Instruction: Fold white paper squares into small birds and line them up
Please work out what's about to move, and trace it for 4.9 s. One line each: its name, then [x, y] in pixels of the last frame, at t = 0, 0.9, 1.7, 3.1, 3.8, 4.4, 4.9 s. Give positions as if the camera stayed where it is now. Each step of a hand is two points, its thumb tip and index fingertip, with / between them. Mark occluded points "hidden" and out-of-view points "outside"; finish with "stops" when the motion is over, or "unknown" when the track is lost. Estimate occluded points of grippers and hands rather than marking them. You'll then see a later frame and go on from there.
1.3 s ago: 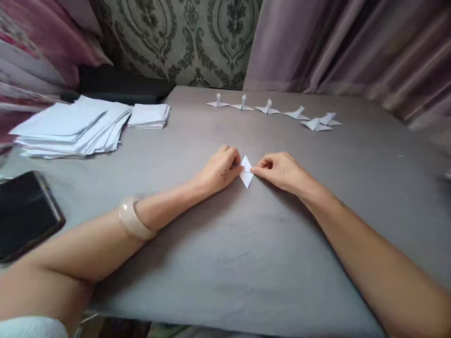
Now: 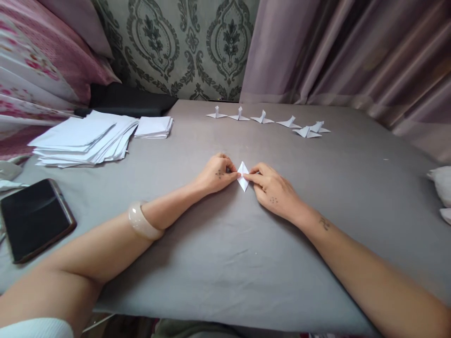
white folded paper bird: [243, 177] [254, 164] [244, 175] [242, 171] stops
left hand: [240, 175]/[237, 177] [254, 169]/[248, 161] [240, 173]/[239, 177] [239, 174]/[233, 180] [237, 178]/[241, 181] [229, 179]/[236, 187] [226, 168]/[235, 169]
right hand: [258, 183]/[241, 179] [255, 166]/[260, 163] [253, 174]/[246, 176] [248, 174]/[251, 181] [250, 175]/[243, 177] [256, 181]/[247, 186] [263, 175]/[252, 169]

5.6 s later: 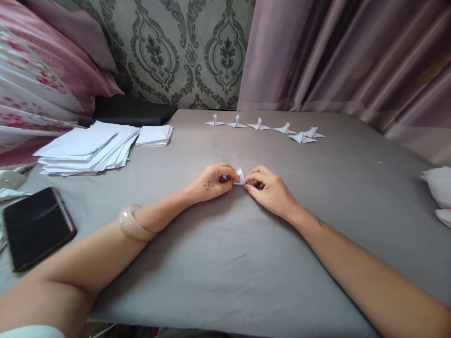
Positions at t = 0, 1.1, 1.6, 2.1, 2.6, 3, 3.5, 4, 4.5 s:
white folded paper bird: [240, 177] [239, 186] [239, 187] [237, 186] [238, 185] [239, 185] [240, 184] [239, 183] [230, 172]
left hand: [230, 183]/[239, 186] [238, 187]/[236, 182] [237, 187]/[237, 187] [234, 182]/[232, 186] [235, 183]/[230, 186] [235, 185]/[232, 187] [239, 188]/[241, 178] [241, 181]/[232, 186] [229, 170]/[220, 174]
right hand: [246, 186]/[243, 186] [246, 190]/[243, 180] [245, 190]/[240, 184] [243, 184]/[243, 189] [242, 184]/[244, 188] [255, 181]/[247, 177] [255, 180]/[247, 176] stops

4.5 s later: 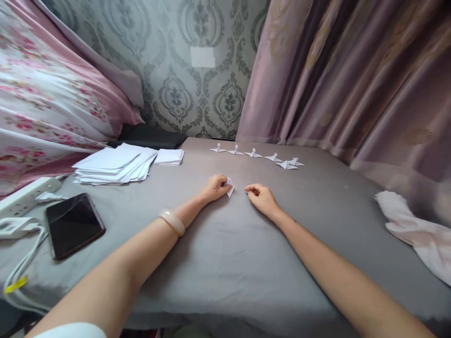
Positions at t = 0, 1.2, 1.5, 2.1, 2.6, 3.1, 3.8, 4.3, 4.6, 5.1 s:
left hand: [230, 186]/[223, 189] [233, 181]/[227, 187] [233, 183]/[231, 187] [231, 185]/[231, 189] [231, 185]/[229, 187] [229, 188]/[233, 190] [231, 188]/[230, 183] [237, 185]/[236, 184] [237, 188]/[234, 190] [237, 192]/[238, 185]
right hand: [250, 193]/[244, 191] [247, 191]/[244, 191] [243, 186]/[238, 181] [238, 186]/[237, 189] [237, 185]/[238, 188] [240, 188]/[235, 190] [246, 190]/[239, 183] [248, 186]/[242, 180] stops

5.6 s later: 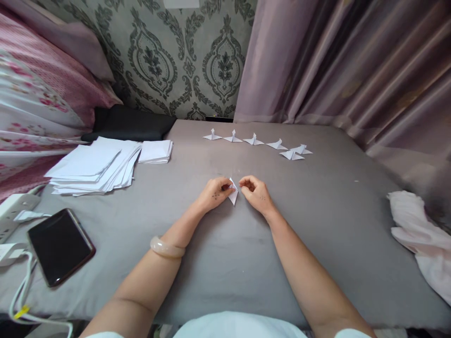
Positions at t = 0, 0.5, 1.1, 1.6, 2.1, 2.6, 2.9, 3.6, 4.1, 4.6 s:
white folded paper bird: [233, 192] [233, 191] [232, 191] [231, 192] [232, 192] [232, 191] [232, 192] [234, 192] [223, 182] [223, 182]
left hand: [234, 190]/[233, 191] [234, 189]/[234, 192] [235, 188]/[233, 194] [235, 188]/[234, 194] [236, 189]/[235, 194] [234, 189]/[236, 192] [234, 189]/[237, 191] [235, 188]/[237, 192] [223, 177]/[225, 178] [221, 182]/[218, 186]
right hand: [243, 188]/[239, 184] [239, 189]/[236, 187] [234, 184]/[233, 190] [234, 185]/[233, 190] [234, 187]/[236, 191] [234, 188]/[237, 191] [235, 188]/[239, 192] [237, 188]/[241, 190] [237, 182]/[241, 186] [236, 183]/[240, 188]

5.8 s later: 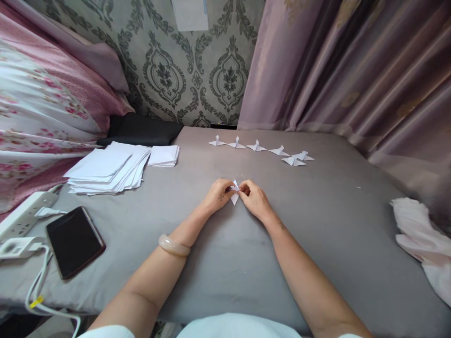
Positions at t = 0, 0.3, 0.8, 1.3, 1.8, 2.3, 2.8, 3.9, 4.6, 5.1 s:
white folded paper bird: [235, 192] [235, 192] [235, 193] [234, 193] [234, 193] [235, 193] [232, 189] [233, 183] [231, 181] [263, 163]
left hand: [235, 191]/[236, 190] [235, 190]/[236, 190] [235, 190]/[236, 190] [234, 190]/[236, 191] [234, 190]/[237, 190] [236, 189]/[238, 191] [230, 184]/[233, 185] [231, 184]/[228, 189] [208, 174]/[210, 174] [211, 175]/[213, 175]
right hand: [239, 192]/[238, 190] [240, 193]/[238, 192] [242, 193]/[238, 191] [240, 191]/[236, 190] [237, 188]/[236, 191] [239, 188]/[240, 191] [241, 183]/[245, 188] [245, 186]/[243, 188] [230, 184]/[234, 185] [267, 165]/[266, 168]

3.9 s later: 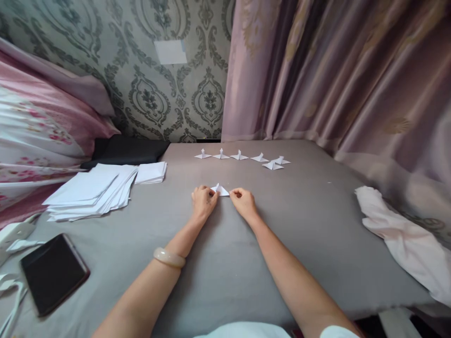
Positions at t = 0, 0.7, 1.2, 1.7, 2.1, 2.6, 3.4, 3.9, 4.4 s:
white folded paper bird: [220, 191] [217, 189] [246, 170] [248, 164] stops
left hand: [218, 193]/[216, 197] [196, 185]/[198, 185] [198, 186]/[201, 186] [201, 186]/[204, 185] [202, 186]/[205, 185] [198, 187]/[200, 186] [198, 189]/[198, 187] [199, 189]/[198, 188] [205, 188]/[200, 188]
right hand: [231, 193]/[230, 195] [217, 193]/[221, 193] [249, 171]/[249, 174] [251, 165]/[252, 167] [248, 165]/[253, 165] [245, 195]/[248, 192] [248, 201]/[244, 198] stops

